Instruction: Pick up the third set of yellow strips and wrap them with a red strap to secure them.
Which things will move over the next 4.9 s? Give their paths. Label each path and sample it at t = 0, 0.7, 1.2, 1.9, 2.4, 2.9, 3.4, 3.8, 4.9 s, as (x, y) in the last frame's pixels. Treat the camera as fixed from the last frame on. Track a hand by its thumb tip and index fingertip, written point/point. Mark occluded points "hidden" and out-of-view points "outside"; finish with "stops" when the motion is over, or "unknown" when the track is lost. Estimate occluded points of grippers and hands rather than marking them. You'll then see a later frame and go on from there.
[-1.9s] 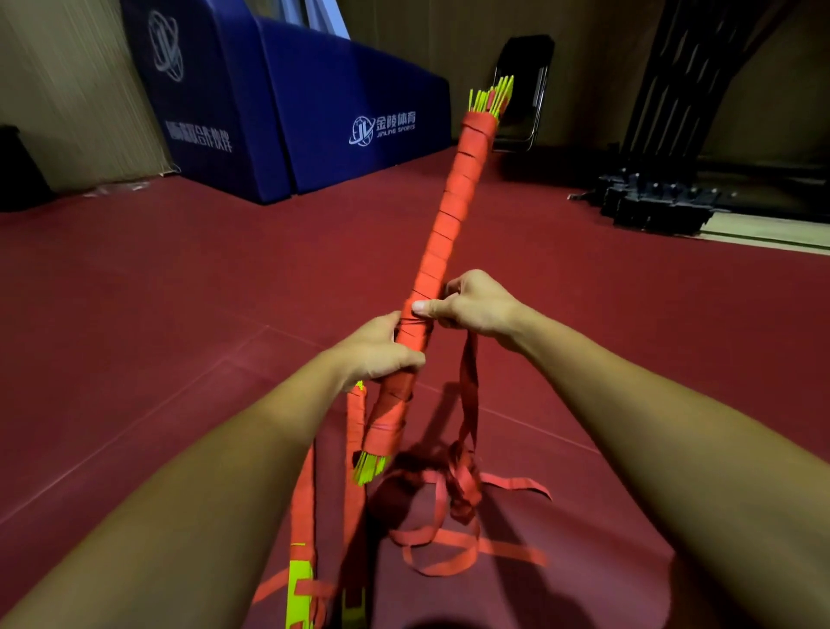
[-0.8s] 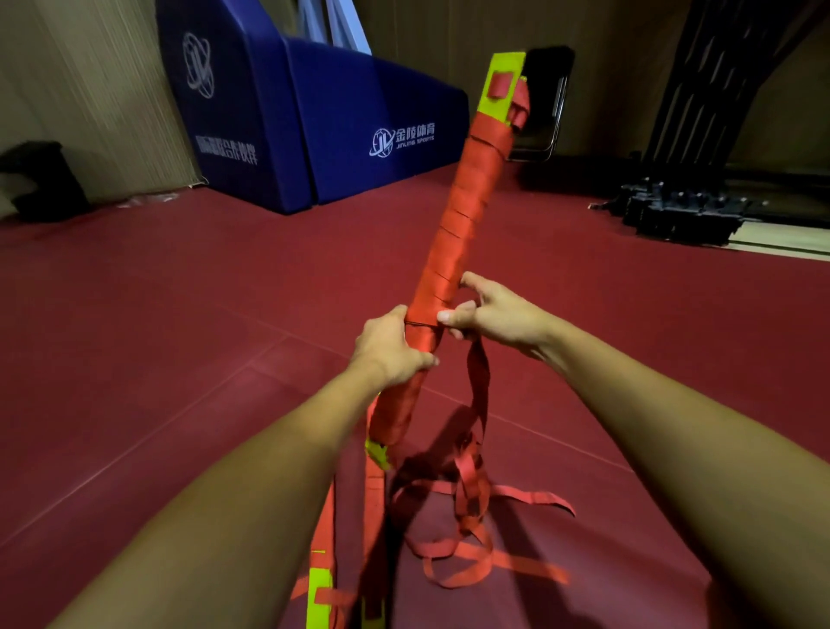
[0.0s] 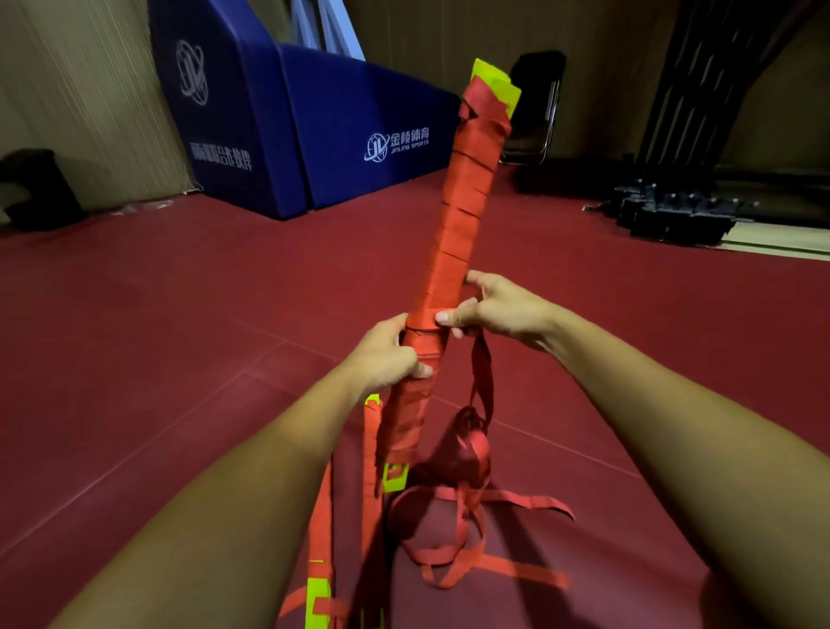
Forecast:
bundle of yellow strips wrapped in red: (444, 285) (433, 301) (439, 293) (440, 302) (438, 292) (423, 299) (419, 301) (417, 305) (434, 319)
red strap: (475, 454) (489, 447) (490, 442) (495, 431) (501, 424) (465, 414) (477, 414) (468, 417) (492, 424)
left hand: (427, 373)/(436, 335) (415, 372)/(423, 324) (422, 374)/(428, 336) (433, 373)/(426, 324) (436, 363)/(425, 295) (429, 359)/(420, 284) (420, 361)/(413, 288) (423, 363)/(414, 290) (417, 367)/(438, 322)
right hand: (438, 321)/(437, 302) (436, 320)/(437, 296) (432, 318)/(441, 300) (439, 315)/(442, 309) (433, 294)/(443, 298) (455, 326)/(451, 319) (470, 330)/(455, 327) (450, 302)/(448, 297) (441, 316)/(449, 296)

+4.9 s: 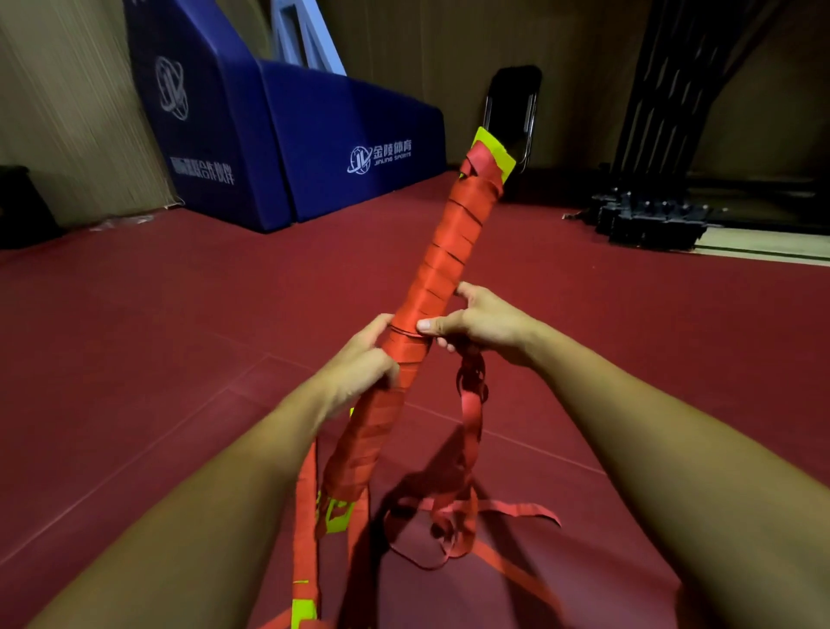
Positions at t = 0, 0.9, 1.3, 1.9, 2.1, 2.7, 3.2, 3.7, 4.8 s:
bundle of yellow strips wrapped in red: (411, 332) (405, 334) (399, 334) (386, 327) (382, 327) (381, 316) (367, 333) (365, 339) (366, 331)
red strap: (471, 434) (459, 431) (440, 429) (455, 414) (447, 407) (433, 423) (441, 407) (435, 400) (435, 404)
left hand: (396, 380)/(415, 334) (415, 368)/(404, 309) (412, 368)/(400, 305) (405, 362)/(387, 298) (402, 360)/(380, 298) (401, 354)/(380, 293) (386, 365)/(365, 304) stops
right hand: (418, 329)/(425, 309) (434, 339)/(434, 322) (431, 341)/(435, 335) (451, 381)/(466, 383) (446, 343)/(455, 356) (446, 420)/(441, 407) (441, 342)/(453, 332) (463, 322)/(447, 318) (493, 321)/(491, 308)

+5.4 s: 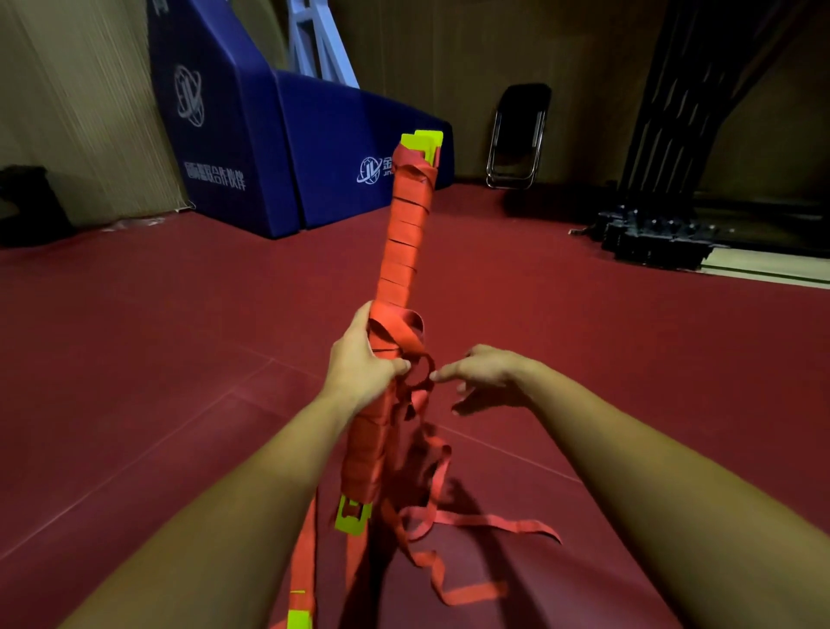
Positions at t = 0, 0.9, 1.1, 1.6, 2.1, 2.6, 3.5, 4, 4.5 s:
bundle of yellow strips wrapped in red: (386, 332) (366, 354) (360, 360) (372, 361) (376, 371) stops
red strap: (428, 434) (445, 408) (457, 396) (461, 389) (436, 394) (438, 397) (427, 420) (418, 429) (425, 418)
left hand: (408, 366)/(384, 304) (387, 379)/(366, 323) (378, 381)/(357, 324) (388, 383)/(351, 295) (394, 388)/(388, 302) (381, 389)/(378, 303) (391, 388)/(386, 300) (384, 381)/(378, 299) (386, 389)/(365, 298)
right hand: (428, 381)/(448, 373) (452, 354)/(436, 338) (464, 338)/(437, 326) (452, 341)/(437, 327) (455, 319)/(440, 315) (464, 313)/(446, 309) (433, 353)/(434, 352) (429, 352)/(431, 350) (448, 303)/(440, 288)

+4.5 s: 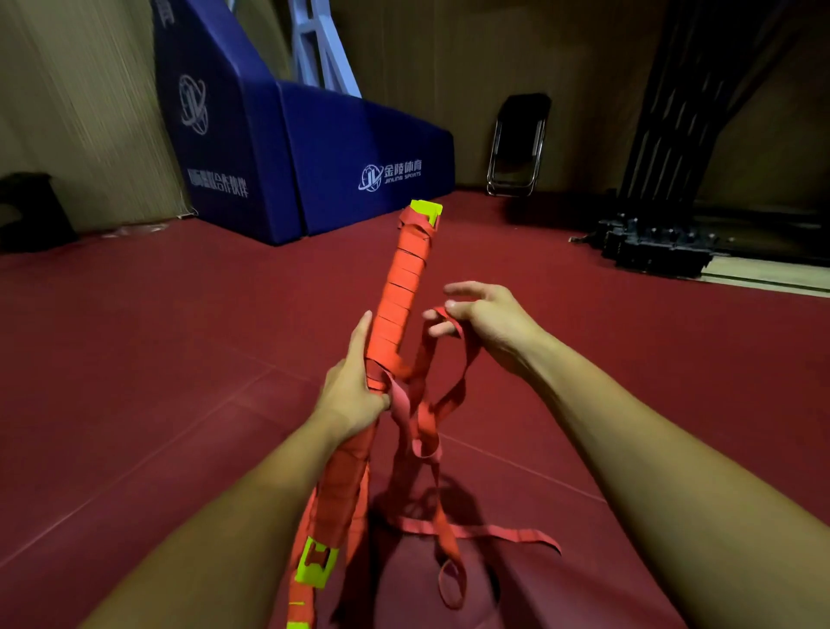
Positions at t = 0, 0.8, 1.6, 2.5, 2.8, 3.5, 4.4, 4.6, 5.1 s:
bundle of yellow strips wrapped in red: (376, 379) (373, 374) (373, 373) (376, 383) (374, 383) (378, 361) stops
red strap: (427, 428) (425, 438) (431, 446) (410, 428) (424, 427) (413, 458) (406, 481) (400, 479) (413, 480)
left hand: (387, 399)/(366, 307) (385, 395)/(360, 305) (384, 394)/(364, 306) (387, 403)/(368, 310) (390, 401)/(374, 309) (386, 385)/(373, 296) (391, 381)/(377, 294) (391, 382)/(376, 297) (389, 384)/(361, 306)
right hand: (450, 313)/(442, 298) (425, 350)/(436, 356) (436, 369)/(440, 381) (449, 255)/(424, 281) (417, 263)/(428, 254) (429, 417)/(416, 382) (400, 422)/(409, 455) (408, 395)/(412, 431) (415, 408)/(418, 389)

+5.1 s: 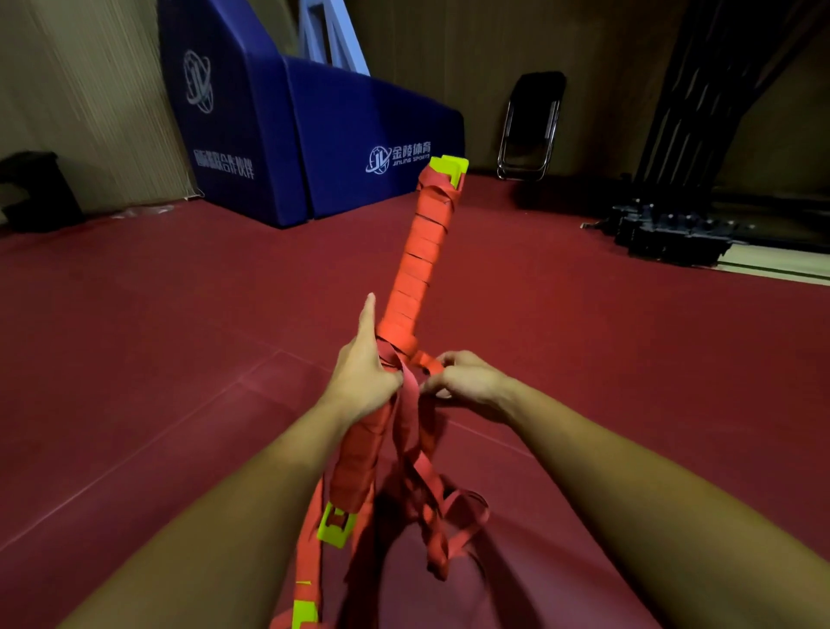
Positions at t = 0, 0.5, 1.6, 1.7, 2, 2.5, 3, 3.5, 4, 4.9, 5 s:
bundle of yellow strips wrapped in red: (393, 348) (402, 324) (383, 340) (386, 338) (392, 339) (401, 343) (400, 344) (398, 348) (399, 347) (406, 353) (404, 358)
red strap: (421, 467) (430, 502) (433, 509) (433, 511) (434, 508) (442, 512) (439, 506) (430, 509) (439, 506) (465, 497) (467, 497)
left hand: (398, 370)/(370, 290) (409, 361)/(401, 326) (390, 374)/(380, 332) (397, 372)/(384, 328) (404, 373)/(392, 333) (419, 378)/(401, 333) (417, 379)/(398, 346) (414, 373)/(398, 346) (421, 373)/(407, 338) (413, 376)/(420, 336) (411, 379)/(423, 340)
right hand: (424, 395)/(427, 376) (436, 456)/(447, 459) (412, 359)/(422, 346) (403, 339)/(415, 340) (400, 366)/(411, 351) (434, 362)/(441, 352) (412, 359)/(428, 364) (397, 356)/(409, 359) (404, 343)/(414, 340) (424, 322)/(433, 324) (426, 327)/(427, 320)

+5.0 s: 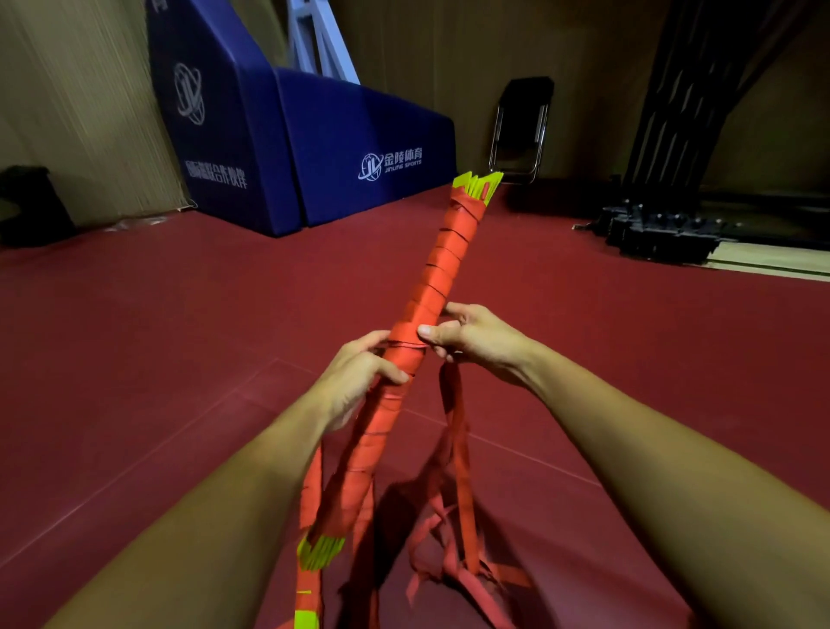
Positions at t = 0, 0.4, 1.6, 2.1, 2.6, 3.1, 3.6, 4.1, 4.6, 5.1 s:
bundle of yellow strips wrapped in red: (398, 363) (411, 355) (416, 329) (412, 343) (410, 337) (421, 347) (424, 346) (422, 332) (419, 341) (421, 348)
red strap: (463, 499) (459, 498) (455, 488) (473, 478) (483, 476) (482, 476) (476, 474) (471, 475) (463, 472) (469, 468)
left hand: (405, 384)/(416, 345) (430, 381)/(427, 325) (427, 388)/(417, 338) (406, 388)/(425, 347) (416, 387)/(416, 349) (436, 378)/(415, 341) (445, 386)/(432, 320) (426, 380)/(422, 326) (427, 386)/(415, 333) (431, 388)/(428, 347)
right hand: (418, 332)/(420, 325) (414, 321)/(422, 321) (426, 337)/(422, 330) (420, 333)/(421, 311) (423, 328)/(427, 311) (408, 315)/(433, 313) (425, 312)/(437, 314) (426, 313)/(437, 305) (428, 317)/(433, 303) (433, 325)/(440, 299)

